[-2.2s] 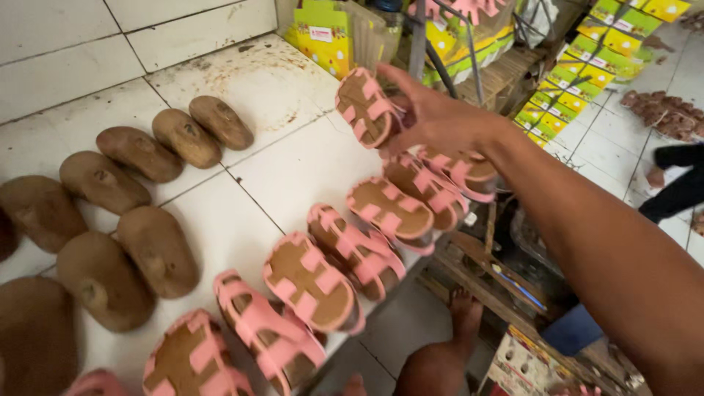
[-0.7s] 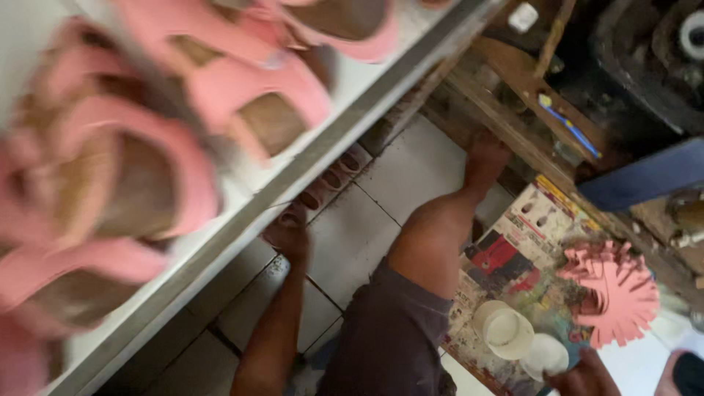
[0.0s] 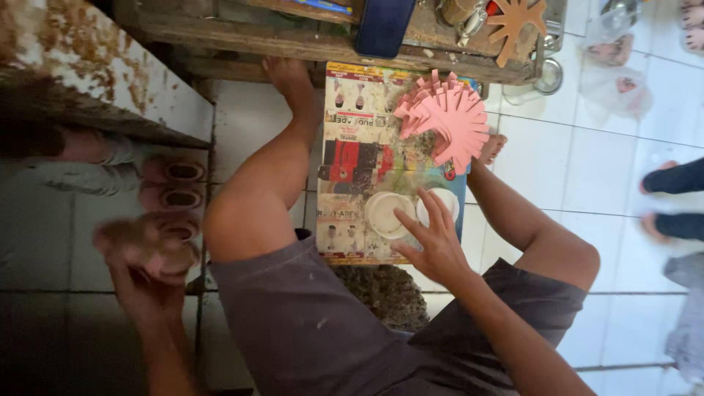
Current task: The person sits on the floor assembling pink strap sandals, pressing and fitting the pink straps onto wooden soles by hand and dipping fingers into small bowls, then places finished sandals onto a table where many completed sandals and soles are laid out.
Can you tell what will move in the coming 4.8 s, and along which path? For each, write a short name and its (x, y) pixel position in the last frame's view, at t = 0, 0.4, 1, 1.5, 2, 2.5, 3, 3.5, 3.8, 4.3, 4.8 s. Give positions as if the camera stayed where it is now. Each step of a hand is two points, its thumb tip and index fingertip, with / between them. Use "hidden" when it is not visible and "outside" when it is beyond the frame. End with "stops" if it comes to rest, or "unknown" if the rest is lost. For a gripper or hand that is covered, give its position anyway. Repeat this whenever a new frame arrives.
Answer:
pink strap sandal on a wooden last: (145, 246) (267, 307) (443, 369) (462, 390) (458, 386) (459, 382) outside (483, 390) (472, 383) (471, 382) (429, 325)
left hand: (110, 236)/(127, 214) (310, 313)/(243, 306) outside outside outside outside outside outside outside outside (444, 349)/(447, 325)
right hand: (391, 247)/(394, 209) (431, 250)/(434, 240) outside/(544, 356) outside/(554, 392) outside outside/(509, 341) outside outside outside/(484, 350) outside/(517, 384) outside/(499, 366)

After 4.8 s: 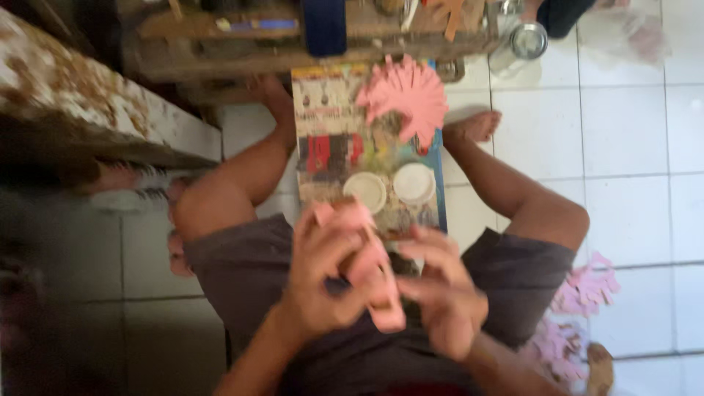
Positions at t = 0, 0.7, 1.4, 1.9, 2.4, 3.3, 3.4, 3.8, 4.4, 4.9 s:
pink strap sandal on a wooden last: (361, 262) (314, 293) (380, 287) (392, 294) (396, 300) (341, 287) (339, 294) (348, 294) (399, 312) (402, 307)
left hand: (381, 285)/(373, 258) (345, 314)/(307, 289) (390, 298)/(389, 288) (402, 314)/(391, 267) (418, 338)/(394, 259) (335, 288)/(336, 242) (332, 300)/(330, 248) (354, 309)/(341, 241) (413, 325)/(390, 246) (409, 297)/(400, 244)
right hand: (465, 321)/(413, 285) (373, 223)/(384, 212) (461, 339)/(413, 283) (463, 348)/(415, 286) (442, 342)/(421, 287) (367, 231)/(368, 203) (360, 224)/(361, 195) (401, 240)/(389, 242) (454, 303)/(412, 256) (489, 364)/(448, 307)

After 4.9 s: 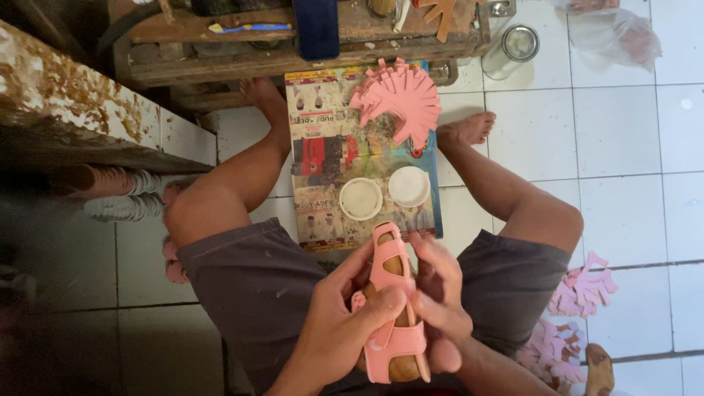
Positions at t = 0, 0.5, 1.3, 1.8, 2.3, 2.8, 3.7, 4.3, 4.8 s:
pink strap sandal on a wooden last: (393, 305) (389, 291) (383, 278) (390, 290) (378, 293) (375, 296) (398, 322) (407, 318) (416, 319)
left hand: (399, 293)/(391, 241) (387, 266)/(391, 232) (371, 243)/(391, 239) (380, 244)/(410, 256) (363, 252)/(399, 254) (375, 290)/(363, 234) (408, 334)/(388, 247) (421, 353)/(400, 252) (425, 360)/(408, 254)
right hand: (481, 361)/(438, 302) (474, 367)/(420, 299) (452, 348)/(411, 281) (443, 342)/(395, 286) outside/(391, 327) (455, 378)/(398, 308) (463, 358)/(422, 293) (492, 382)/(434, 310) (514, 373)/(451, 306)

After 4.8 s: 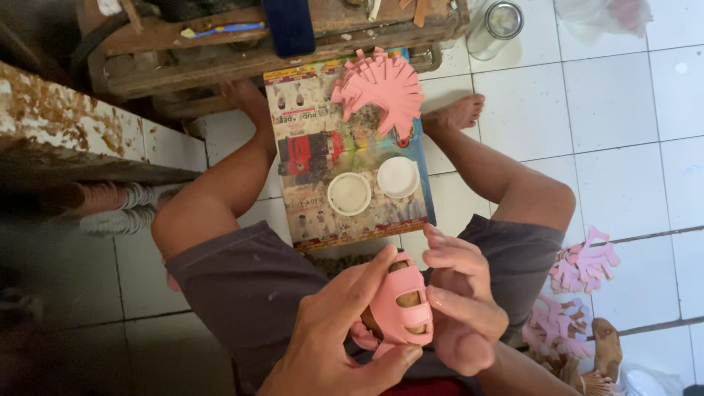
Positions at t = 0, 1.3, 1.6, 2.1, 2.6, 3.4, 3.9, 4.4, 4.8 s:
pink strap sandal on a wooden last: (398, 306) (361, 296) (280, 273) (335, 275) (341, 262) (355, 295) (339, 312) (344, 277) (353, 295)
left hand: (409, 344)/(387, 243) (382, 324)/(371, 299) (213, 256)/(274, 217) (289, 237)/(345, 224) (304, 224)/(348, 221) (318, 260)/(356, 279) (316, 283)/(361, 292) (313, 244)/(345, 233) (352, 313)/(349, 242)
right hand: (497, 351)/(432, 290) (472, 274)/(412, 251) (344, 221)/(342, 185) (419, 225)/(367, 232) (356, 369)/(339, 280) (370, 377)/(352, 282) (383, 354)/(368, 247) (396, 371)/(355, 301) (400, 313)/(361, 256)

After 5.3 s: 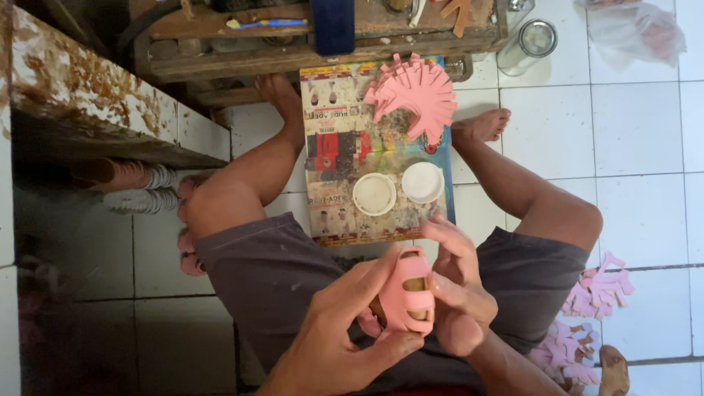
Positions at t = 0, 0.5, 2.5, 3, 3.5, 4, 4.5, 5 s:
pink strap sandal on a wooden last: (405, 295) (407, 298) outside outside outside hidden hidden hidden
pink strap sandal on a wooden last: (191, 264) (191, 264) hidden hidden hidden (172, 273) (164, 246) (152, 241)
left hand: (412, 340)/(396, 249) (404, 320)/(407, 276) unknown
right hand: (484, 334)/(432, 282) (498, 344)/(442, 291) outside outside outside (321, 112)/(327, 84) (403, 222)/(402, 196) (369, 213)/(369, 187)

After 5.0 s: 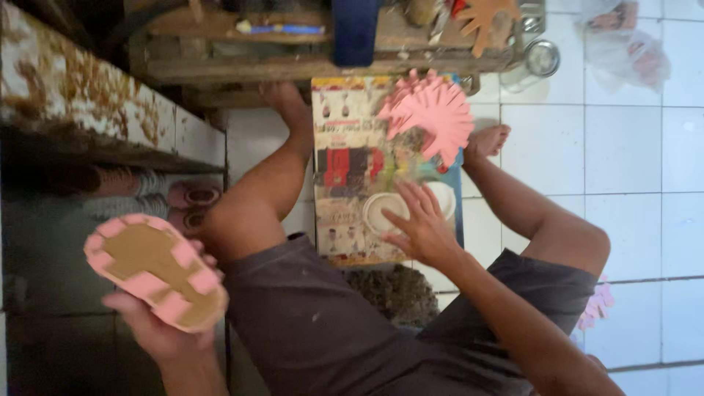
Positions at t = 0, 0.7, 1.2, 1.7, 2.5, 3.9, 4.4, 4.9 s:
pink strap sandal on a wooden last: (156, 272) (432, 361) (444, 386) (441, 376) (451, 382) (454, 385) (451, 361) (441, 332)
left hand: (112, 305)/(138, 240) (436, 387)/(451, 388) outside outside/(456, 394) outside/(465, 390) outside (455, 376)/(465, 360) (447, 339)/(453, 339)
right hand: (383, 237)/(384, 210) (574, 386)/(481, 328) outside/(496, 353) outside/(513, 381) outside/(497, 392) outside/(482, 380) outside/(477, 355) (489, 371)/(466, 332)

